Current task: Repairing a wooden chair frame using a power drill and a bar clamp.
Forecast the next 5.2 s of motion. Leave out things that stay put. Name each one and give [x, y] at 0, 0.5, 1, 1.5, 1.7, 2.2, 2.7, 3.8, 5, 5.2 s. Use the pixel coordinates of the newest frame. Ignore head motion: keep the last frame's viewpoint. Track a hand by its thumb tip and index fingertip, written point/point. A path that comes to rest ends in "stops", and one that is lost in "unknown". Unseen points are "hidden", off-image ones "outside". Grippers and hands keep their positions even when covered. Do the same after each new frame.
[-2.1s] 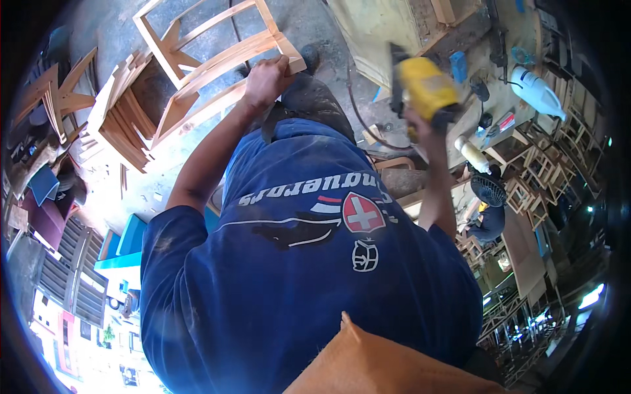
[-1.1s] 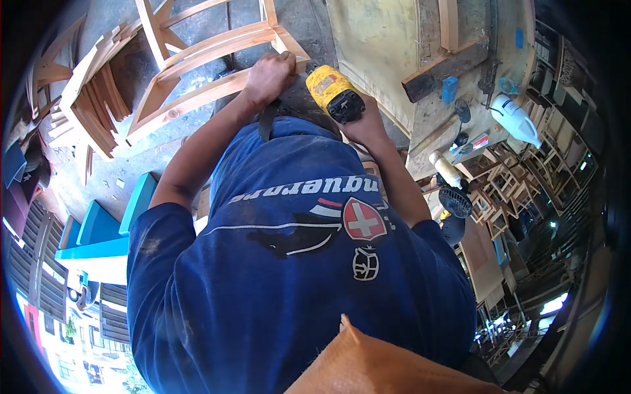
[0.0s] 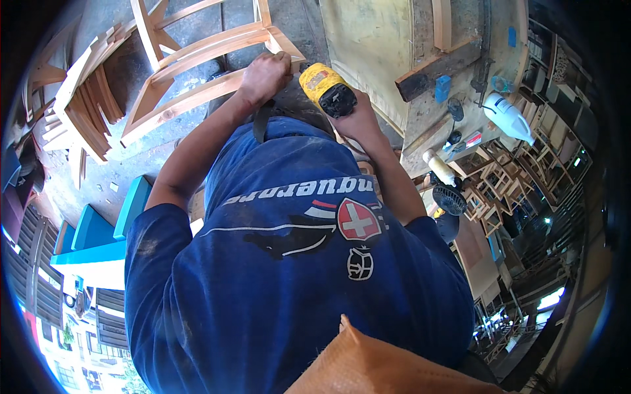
yellow pneumatic nail gun: [326, 90] [326, 89] [335, 97] [328, 95] [327, 96] [360, 89] [349, 65] [339, 62] [470, 135] [461, 127]
left hand: [288, 74]/[284, 66] [288, 74]/[283, 65] [288, 73]/[283, 65] [284, 72]/[282, 66] [284, 72]/[282, 67] [285, 75]/[283, 64] [254, 78]/[245, 73] [253, 77]/[245, 72] [259, 75]/[248, 50] [241, 82]/[238, 52]
right hand: [323, 107]/[326, 94] [322, 108]/[326, 93] [330, 114]/[332, 99] [327, 116]/[328, 100] [327, 116]/[328, 101] [345, 110]/[351, 94] [345, 86]/[345, 87] [335, 79]/[337, 80] [450, 124]/[458, 131] [437, 93]/[461, 83]

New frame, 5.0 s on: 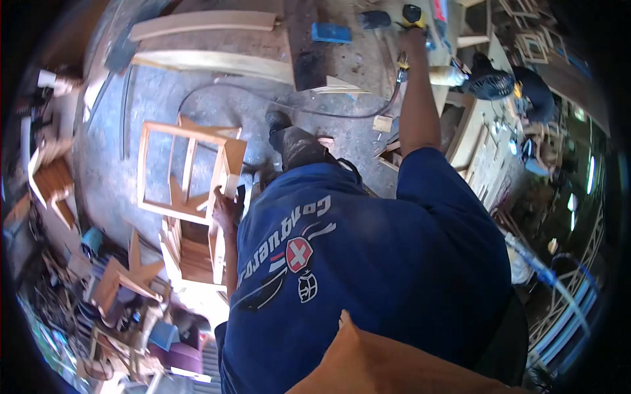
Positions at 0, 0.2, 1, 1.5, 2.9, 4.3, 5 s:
yellow pneumatic nail gun: [412, 18] [398, 27] stops
blue sanding block: [331, 33] [331, 33] [234, 169] [237, 151] [252, 182] [309, 162] [341, 24]
left hand: [240, 191]/[219, 187] [238, 203]/[216, 194] [236, 201]/[230, 203] [237, 199]/[231, 200] [227, 196]/[220, 187] [198, 175]/[212, 175] [222, 303]/[220, 303]
right hand: [394, 30]/[409, 25] [344, 33]/[334, 5] [231, 174]/[233, 165] [235, 161]/[237, 153] [250, 162]/[249, 165] [299, 165]/[316, 150] [318, 20]/[340, 10]

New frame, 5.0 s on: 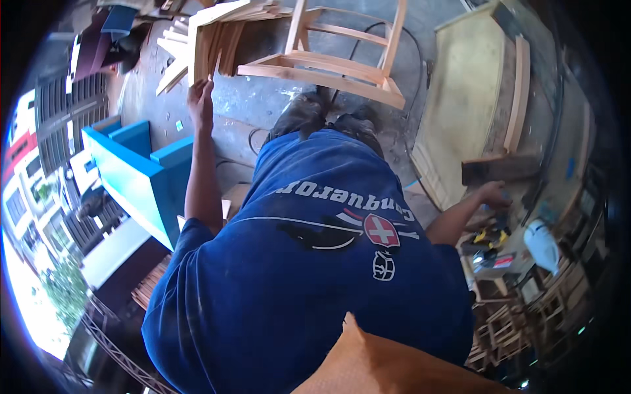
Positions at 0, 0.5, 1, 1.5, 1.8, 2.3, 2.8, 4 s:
left hand: [212, 79]/[208, 77] [250, 73]/[241, 71] [256, 71]/[252, 69] [257, 73]/[251, 69] [256, 72]/[251, 69] [255, 71]/[251, 68] [258, 74]/[252, 69] [251, 75]/[251, 71]
right hand: [502, 178]/[508, 195] [275, 83]/[277, 55] [279, 80]/[277, 64] [278, 81]/[276, 65] [278, 81]/[276, 65] [275, 81]/[276, 64] [277, 82]/[279, 61] [256, 79]/[254, 65]

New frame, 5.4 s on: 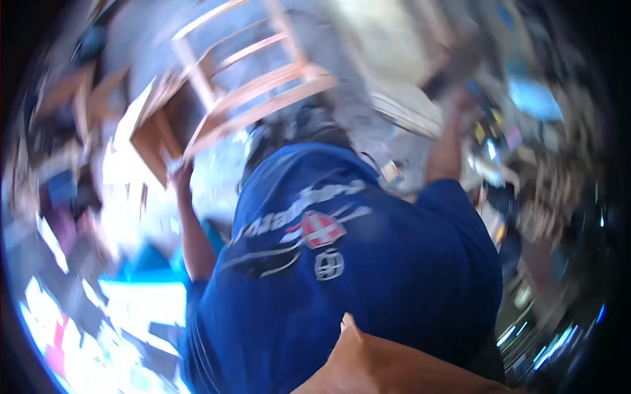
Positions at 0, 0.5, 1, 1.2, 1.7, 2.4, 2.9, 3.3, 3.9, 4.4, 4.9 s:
blue sanding block: [474, 91] [471, 87] [192, 124] [187, 143] [166, 135] [218, 140] [209, 148] [208, 163] [307, 184] [406, 137] [460, 117]
left hand: [189, 159]/[185, 157] [190, 159]/[192, 157] [200, 155]/[200, 152] [201, 154]/[201, 151] [196, 154]/[196, 154] [190, 142]/[192, 138] [196, 140]/[197, 136] [206, 139]/[214, 112] [211, 138]/[205, 115] [200, 114]/[196, 107] [295, 67]/[285, 68]
right hand: [461, 88]/[470, 93] [466, 80]/[475, 87] [189, 125]/[189, 105] [185, 143]/[185, 119] [167, 135]/[168, 122] [215, 144]/[221, 138] [210, 150]/[211, 151] [212, 168]/[212, 165] [312, 191]/[309, 186] [408, 139]/[405, 137] [417, 114]/[421, 113]

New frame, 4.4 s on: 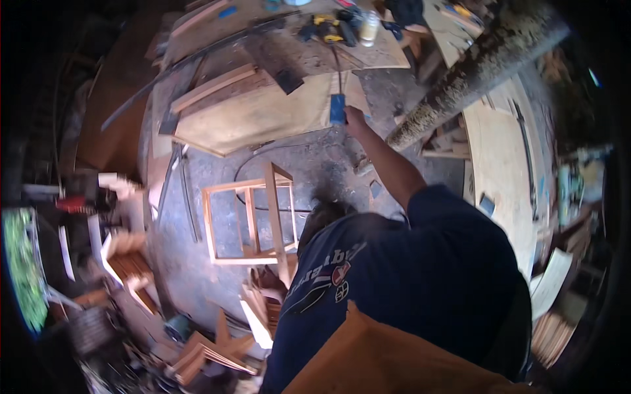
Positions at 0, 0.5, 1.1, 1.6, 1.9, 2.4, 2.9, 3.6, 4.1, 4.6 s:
blue sanding block: [338, 108] [320, 59] stops
long metal bar clamp: [525, 153] [525, 153] [525, 153] [530, 159] [524, 158] [526, 171] [527, 182] [369, 233] [265, 271] [256, 243]
left hand: [266, 269]/[260, 269] [246, 189]/[246, 195] [437, 26]/[434, 12] [343, 21]/[337, 19] [325, 36]/[322, 38] [325, 44]/[328, 51] [352, 39]/[343, 27] [410, 250]/[405, 242] [263, 276]/[262, 278] [261, 244]/[260, 244]
right hand: [340, 106]/[338, 109] [313, 98]/[314, 93] [475, 197]/[474, 199] [522, 169]/[529, 171] [520, 163]/[525, 163] [518, 180]/[520, 180] [523, 211]/[520, 213] [431, 242]/[428, 242] [268, 262]/[274, 245] [250, 230]/[251, 219]

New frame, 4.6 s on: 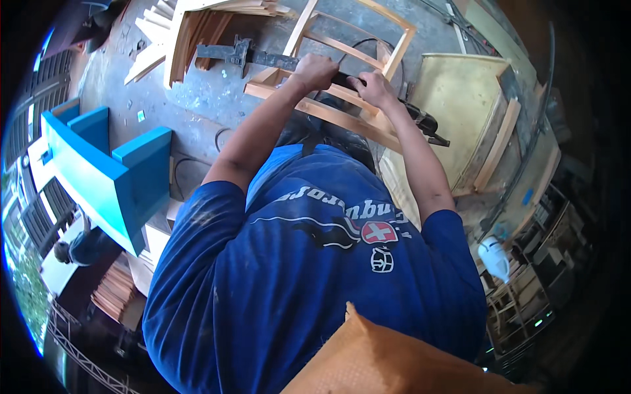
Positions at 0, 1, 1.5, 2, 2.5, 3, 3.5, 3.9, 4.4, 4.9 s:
long metal bar clamp: [330, 76] [380, 106] [409, 115] [400, 113] [389, 112] [393, 113] [367, 104] [336, 100] stops
left hand: [325, 78]/[326, 76] [328, 103]/[321, 92] [325, 101]/[318, 92] [330, 104]/[321, 94] [348, 97]/[323, 94] [348, 99]/[322, 95] [351, 102]/[320, 102] [357, 103]/[328, 100] stops
right hand: [350, 79]/[361, 85] [415, 102]/[416, 99] [434, 145]/[437, 134] [426, 171]/[421, 167] [417, 156]/[414, 158] [438, 135]/[425, 134] [440, 139]/[435, 137] [417, 152]/[412, 150] [424, 157]/[414, 163] [441, 152]/[442, 163]

